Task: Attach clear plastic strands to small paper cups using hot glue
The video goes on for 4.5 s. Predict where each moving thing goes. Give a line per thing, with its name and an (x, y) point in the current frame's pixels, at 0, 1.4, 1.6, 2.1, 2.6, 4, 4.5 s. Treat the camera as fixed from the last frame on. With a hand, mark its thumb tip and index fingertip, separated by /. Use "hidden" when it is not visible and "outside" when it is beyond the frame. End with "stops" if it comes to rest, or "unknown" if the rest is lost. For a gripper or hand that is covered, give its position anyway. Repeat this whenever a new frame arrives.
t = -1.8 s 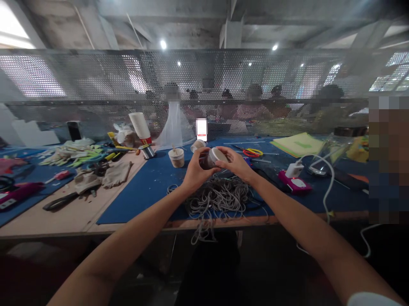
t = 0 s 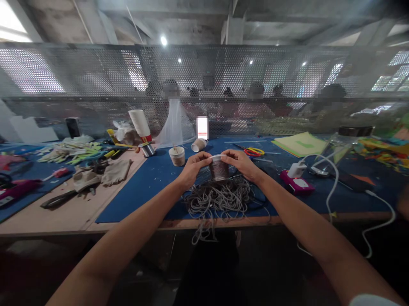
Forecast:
right hand: (222, 157)/(220, 158) (224, 154)/(222, 155) (228, 152)/(227, 154) (225, 155)/(223, 156) (228, 150)/(225, 155) (222, 155)/(220, 153) (222, 158)/(220, 157)

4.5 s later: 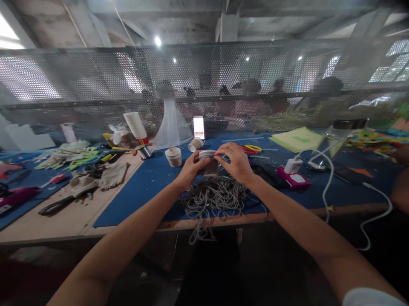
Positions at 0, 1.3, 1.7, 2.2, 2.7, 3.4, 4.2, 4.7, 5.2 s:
right hand: (217, 157)/(215, 156) (227, 154)/(224, 154) (219, 153)/(216, 149) (214, 157)/(214, 155) (213, 159)/(214, 158) (212, 161)/(212, 161) (216, 155)/(214, 149) (221, 150)/(218, 150) (219, 151)/(218, 152)

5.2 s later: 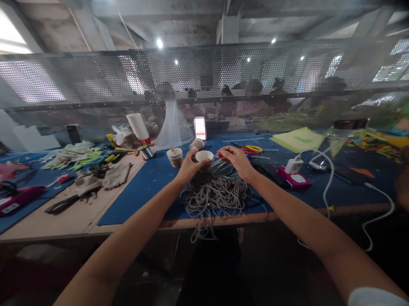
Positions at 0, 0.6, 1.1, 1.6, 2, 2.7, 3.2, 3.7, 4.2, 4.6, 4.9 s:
thin clear plastic strand: (217, 154) (207, 154) (209, 157) (209, 155) (211, 156) stops
left hand: (208, 159)/(200, 149) (206, 156)/(208, 155) (208, 158)/(209, 157) (207, 157)/(208, 158) (212, 159)/(213, 158) stops
right hand: (220, 151)/(219, 153) (209, 156)/(208, 155) (212, 158)/(210, 158) (212, 157)/(211, 155) (213, 156)/(213, 155) (211, 158)/(213, 158) (212, 158)/(214, 158) (211, 159)/(213, 160) (213, 160)/(214, 160) (212, 156)/(214, 161) (211, 156)/(214, 162)

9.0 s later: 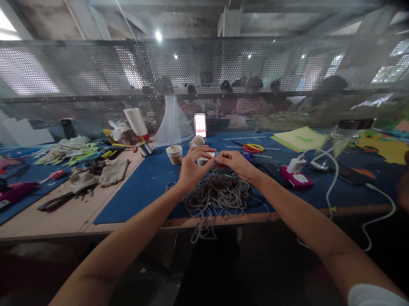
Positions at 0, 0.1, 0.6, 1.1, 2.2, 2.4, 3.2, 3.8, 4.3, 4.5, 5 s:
left hand: (213, 158)/(214, 161) (212, 158)/(214, 160) (214, 157)/(216, 159) (213, 157)/(216, 157) (213, 156)/(214, 157) (211, 157)/(212, 160) (208, 165)/(212, 168) (216, 161)/(214, 165) (212, 161)/(209, 163) (210, 157)/(208, 161) (206, 162)/(209, 155)
right hand: (214, 159)/(217, 164) (214, 159)/(216, 164) (215, 158)/(217, 163) (214, 159)/(216, 164) (215, 155)/(214, 159) (215, 158)/(213, 160) (231, 152)/(229, 159) (222, 152)/(219, 150) (226, 148)/(225, 144) (225, 152)/(223, 151) (218, 169)/(217, 168)

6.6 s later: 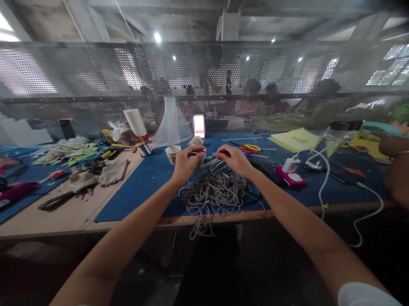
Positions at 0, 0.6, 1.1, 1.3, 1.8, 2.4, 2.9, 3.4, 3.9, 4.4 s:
thin clear plastic strand: (210, 153) (204, 151) (201, 145) (203, 146) (206, 149) (211, 152) (214, 152) (219, 145) (218, 146) (217, 149)
left hand: (204, 152)/(205, 149) (196, 143)/(196, 144) (178, 135)/(181, 134) (178, 135)/(182, 131) (187, 135)/(192, 130) (203, 142)/(209, 141) (210, 154)/(215, 154) (210, 153)/(214, 152) (206, 154)/(210, 153) (208, 155)/(211, 155)
right hand: (218, 155)/(216, 156) (214, 157)/(209, 157) (219, 154)/(217, 156) (212, 166)/(214, 167) (212, 170)/(214, 172) (215, 158)/(215, 154) (217, 151)/(218, 151) (229, 139)/(227, 141) (231, 138)/(228, 141) (228, 140)/(226, 142)

